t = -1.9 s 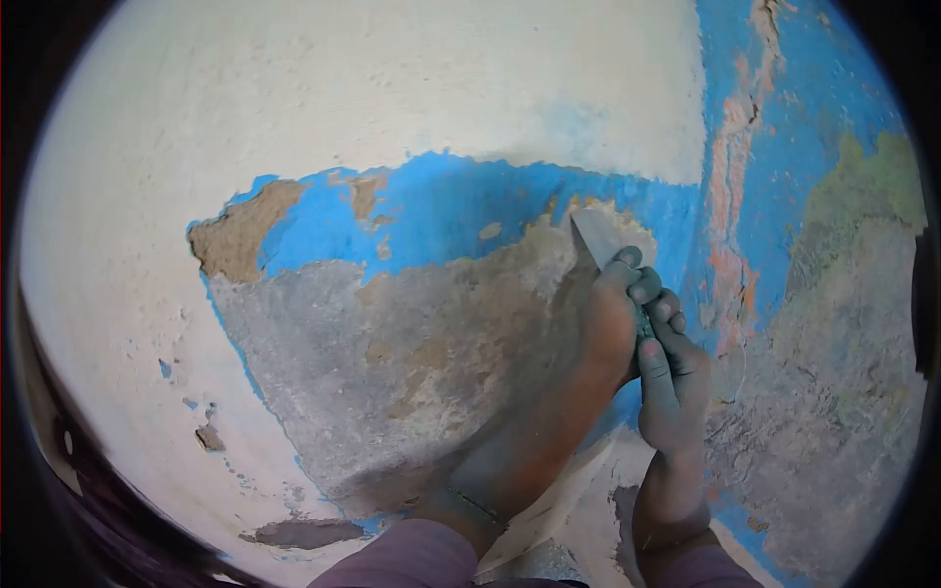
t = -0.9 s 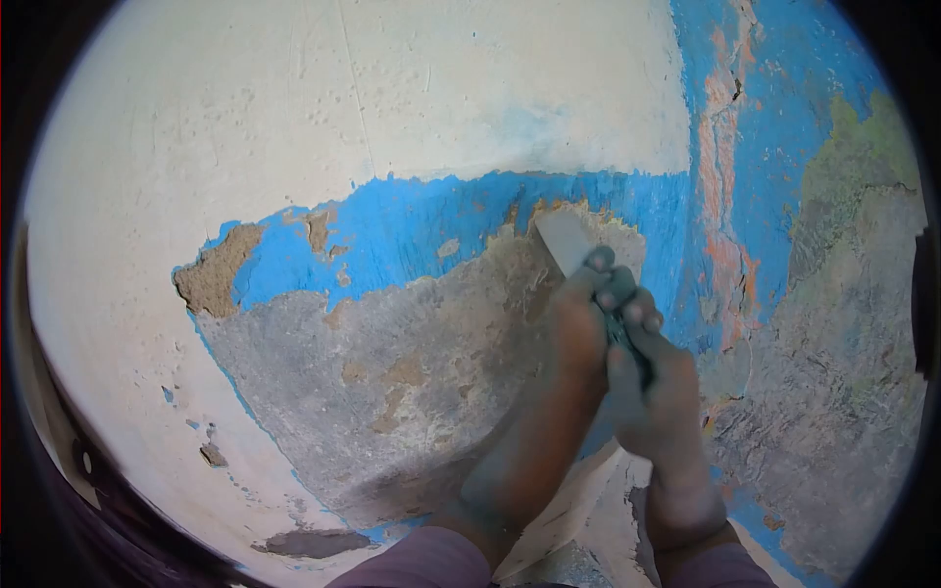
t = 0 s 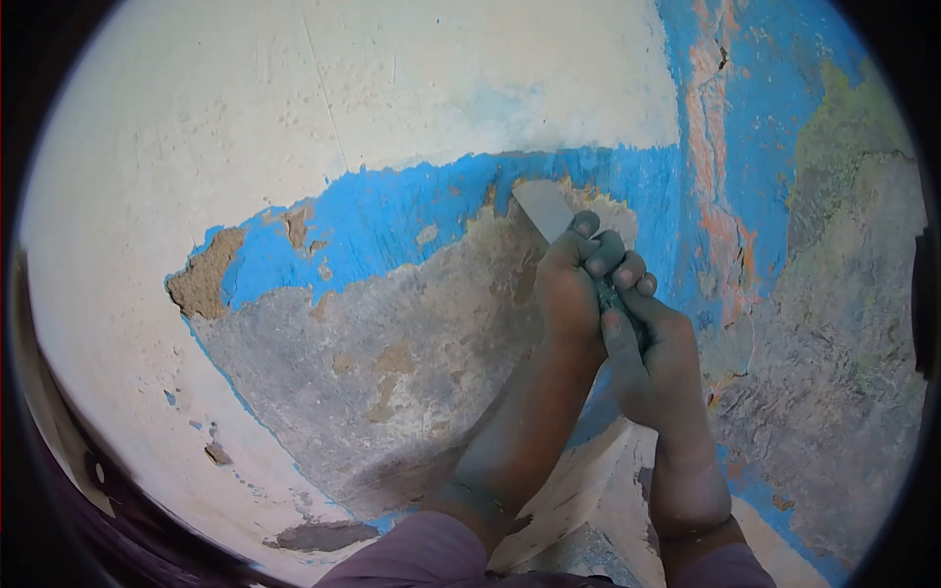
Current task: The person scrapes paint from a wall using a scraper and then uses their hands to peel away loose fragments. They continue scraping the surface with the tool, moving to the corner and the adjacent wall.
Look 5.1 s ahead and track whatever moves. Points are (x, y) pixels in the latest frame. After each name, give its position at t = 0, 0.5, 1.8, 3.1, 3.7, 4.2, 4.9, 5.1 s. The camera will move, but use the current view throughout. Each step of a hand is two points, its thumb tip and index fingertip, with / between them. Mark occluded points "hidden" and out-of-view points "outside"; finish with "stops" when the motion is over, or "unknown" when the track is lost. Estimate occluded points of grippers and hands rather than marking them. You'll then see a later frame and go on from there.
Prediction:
metal scraper with green handle: (588, 265) (594, 273) (586, 267) (560, 371) (562, 298) (555, 299) (565, 314) (558, 286)
left hand: (595, 239)/(585, 226) (600, 255)/(590, 238) (601, 254)/(588, 235) (559, 347)/(600, 352) (566, 272)/(576, 273) (557, 259)/(568, 265) (569, 276)/(581, 278) (566, 253)/(575, 254)
right hand: (615, 317)/(610, 301) (620, 325)/(615, 309) (612, 325)/(607, 290) (577, 449)/(596, 369) (598, 370)/(580, 341) (586, 371)/(574, 332) (594, 371)/(579, 332) (597, 351)/(576, 317)

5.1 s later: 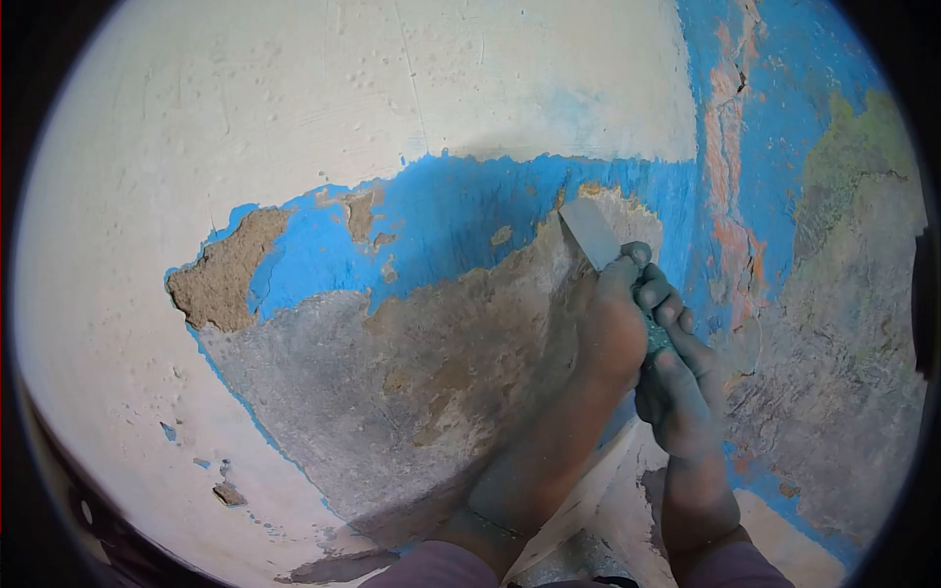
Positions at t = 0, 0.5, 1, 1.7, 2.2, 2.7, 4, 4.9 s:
metal scraper with green handle: (626, 293) (619, 292) (635, 341) (626, 314) (636, 311) (652, 318) (650, 300) (664, 313)
left hand: (634, 261)/(642, 261) (625, 264)/(633, 263) (628, 339)/(643, 315) (610, 270)/(640, 278) (628, 277)/(645, 272) (652, 280)/(657, 274) (654, 263)/(649, 253) (664, 271)/(659, 253)
right hand: (669, 354)/(639, 323) (653, 357)/(631, 330) (682, 385)/(630, 374) (633, 384)/(658, 313) (646, 372)/(666, 309) (671, 372)/(666, 330) (676, 361)/(670, 314) (685, 355)/(677, 313)

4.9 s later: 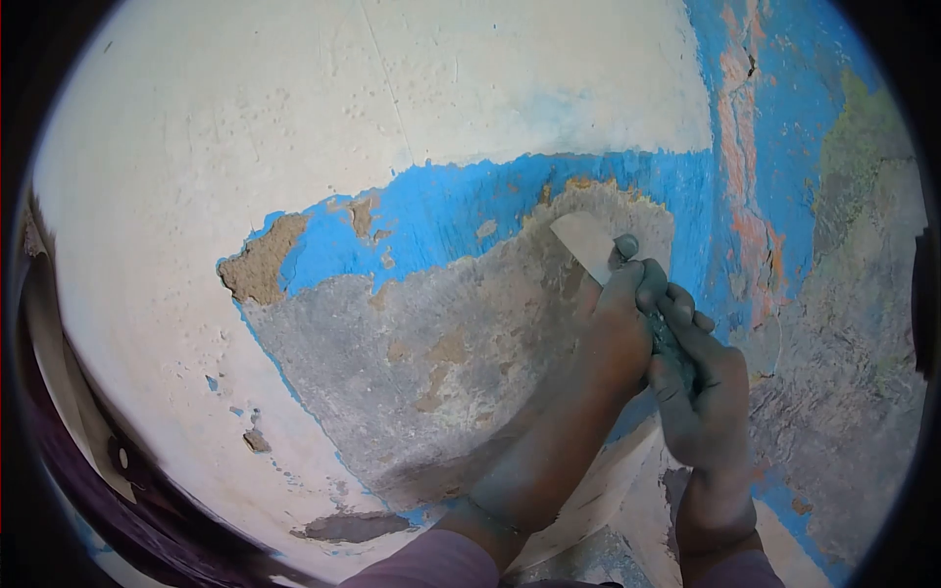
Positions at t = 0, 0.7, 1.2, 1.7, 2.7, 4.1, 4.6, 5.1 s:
metal scraper with green handle: (638, 301) (620, 269) (611, 269) (620, 294) (606, 290) (611, 300) (614, 298) (617, 274)
left hand: (639, 260)/(637, 242) (620, 237)/(623, 221) (611, 243)/(611, 220) (623, 260)/(627, 239) (615, 253)/(618, 228) (610, 256)/(615, 227) (618, 263)/(621, 233) (624, 238)/(623, 210)
right hand: (656, 343)/(651, 302) (646, 327)/(644, 278) (640, 342)/(639, 307) (639, 354)/(637, 302) (640, 348)/(641, 290) (638, 351)/(640, 301) (639, 349)/(642, 302) (640, 324)/(643, 280)

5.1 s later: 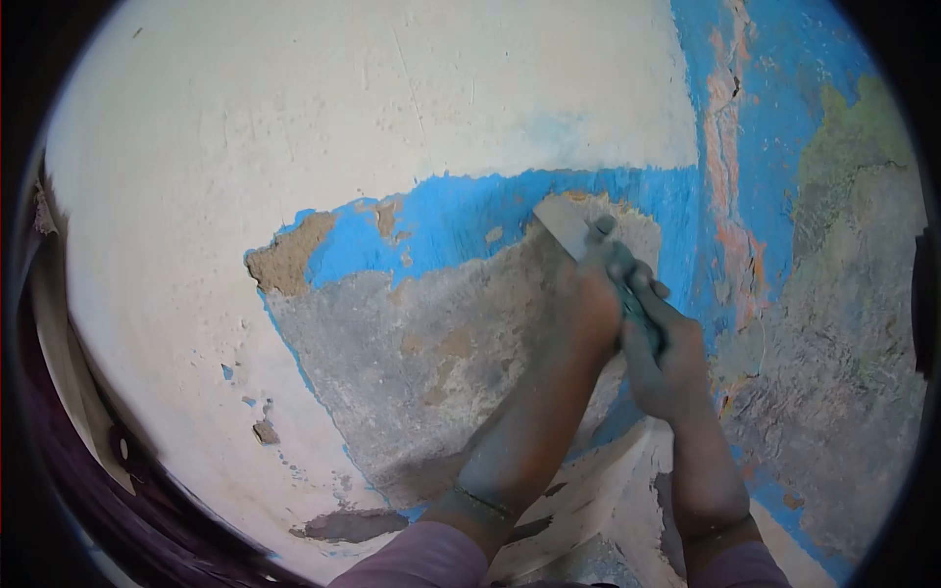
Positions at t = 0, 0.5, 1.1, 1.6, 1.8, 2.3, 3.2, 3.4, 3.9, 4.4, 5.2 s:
metal scraper with green handle: (609, 275) (625, 274) (628, 270) (639, 303) (621, 357) (581, 349) (576, 290) (580, 299) (585, 315) (583, 290) (593, 270)
left hand: (614, 244)/(614, 220) (632, 244)/(634, 226) (635, 248)/(637, 230) (641, 278)/(640, 250) (623, 347)/(624, 327) (582, 320)/(605, 319) (584, 262)/(579, 255) (589, 281)/(584, 273) (596, 285)/(588, 275) (592, 277)/(589, 268) (598, 243)/(592, 238)
right hand: (630, 318)/(632, 280) (645, 330)/(641, 291) (651, 319)/(650, 285) (661, 357)/(662, 316) (654, 397)/(627, 383) (589, 407)/(608, 365) (593, 344)/(598, 326) (593, 355)/(600, 337) (599, 358)/(602, 341) (604, 356)/(606, 329) (611, 327)/(613, 310)

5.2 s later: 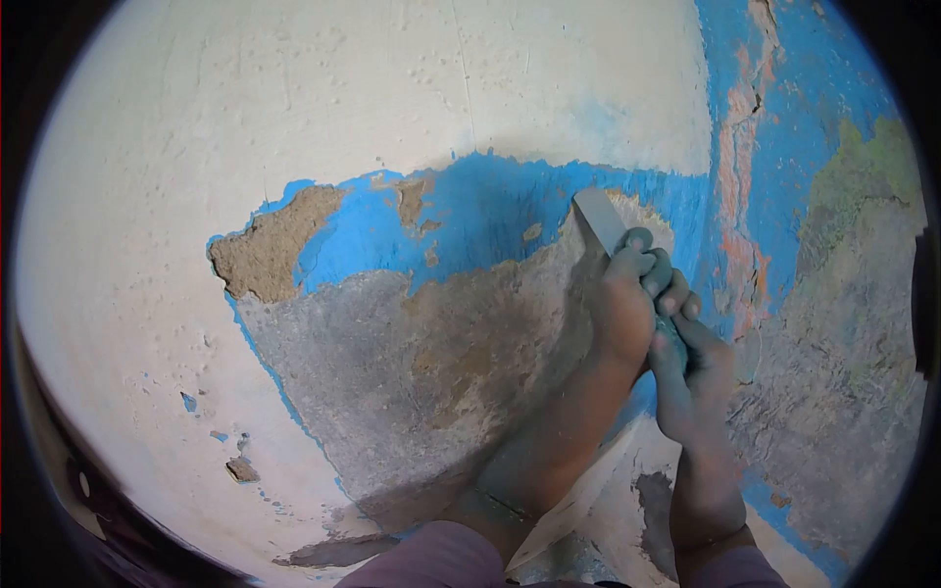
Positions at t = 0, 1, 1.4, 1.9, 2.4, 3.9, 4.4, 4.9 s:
metal scraper with green handle: (638, 281) (621, 300) (613, 324) (625, 296) (622, 288) (625, 297) (618, 289) (627, 306)
left hand: (648, 252)/(643, 246) (631, 286)/(621, 272) (628, 299)/(617, 286) (639, 276)/(629, 263) (629, 267)/(620, 257) (633, 275)/(621, 272) (630, 276)/(621, 270) (638, 284)/(628, 274)
right hand: (655, 344)/(651, 324) (638, 367)/(641, 356) (629, 386)/(635, 363) (650, 361)/(650, 339) (645, 350)/(641, 336) (646, 355)/(637, 347) (643, 359)/(635, 345) (651, 364)/(645, 341)

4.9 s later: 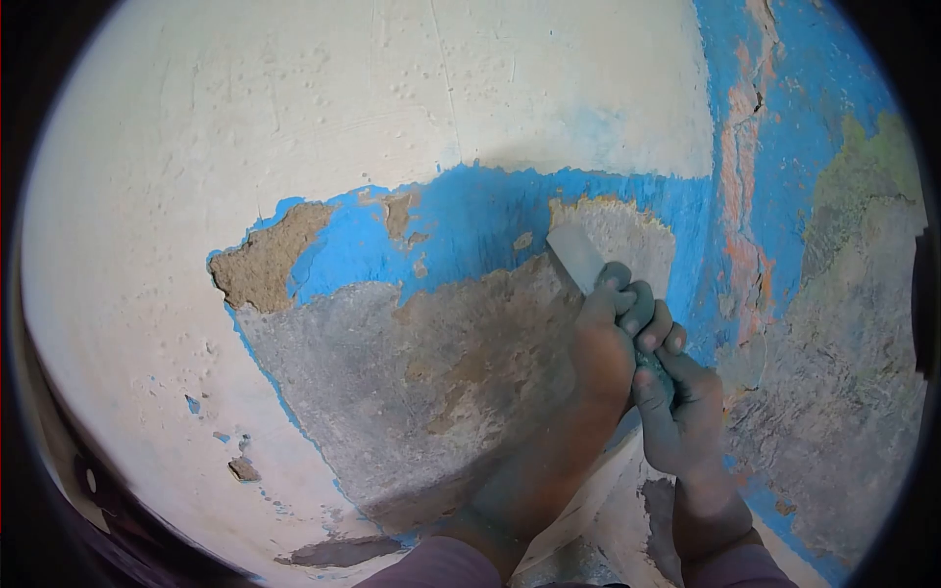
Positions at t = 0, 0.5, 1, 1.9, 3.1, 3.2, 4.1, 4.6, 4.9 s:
metal scraper with green handle: (619, 315) (622, 312) (622, 301) (572, 458) (524, 375) (550, 373) (619, 343) (625, 337) (619, 326)
left hand: (630, 292)/(620, 282) (637, 289)/(627, 277) (636, 268)/(631, 271) (582, 451)/(587, 450) (540, 411)/(528, 385) (562, 415)/(517, 373) (662, 388)/(649, 382) (671, 388)/(661, 390) (675, 373)/(665, 382)
right hand: (643, 373)/(639, 350) (645, 368)/(640, 348) (647, 363)/(642, 340) (602, 499)/(581, 477) (604, 382)/(576, 347) (590, 366)/(547, 363) (601, 307)/(577, 310) (596, 307)/(581, 304) (587, 292)/(581, 283)

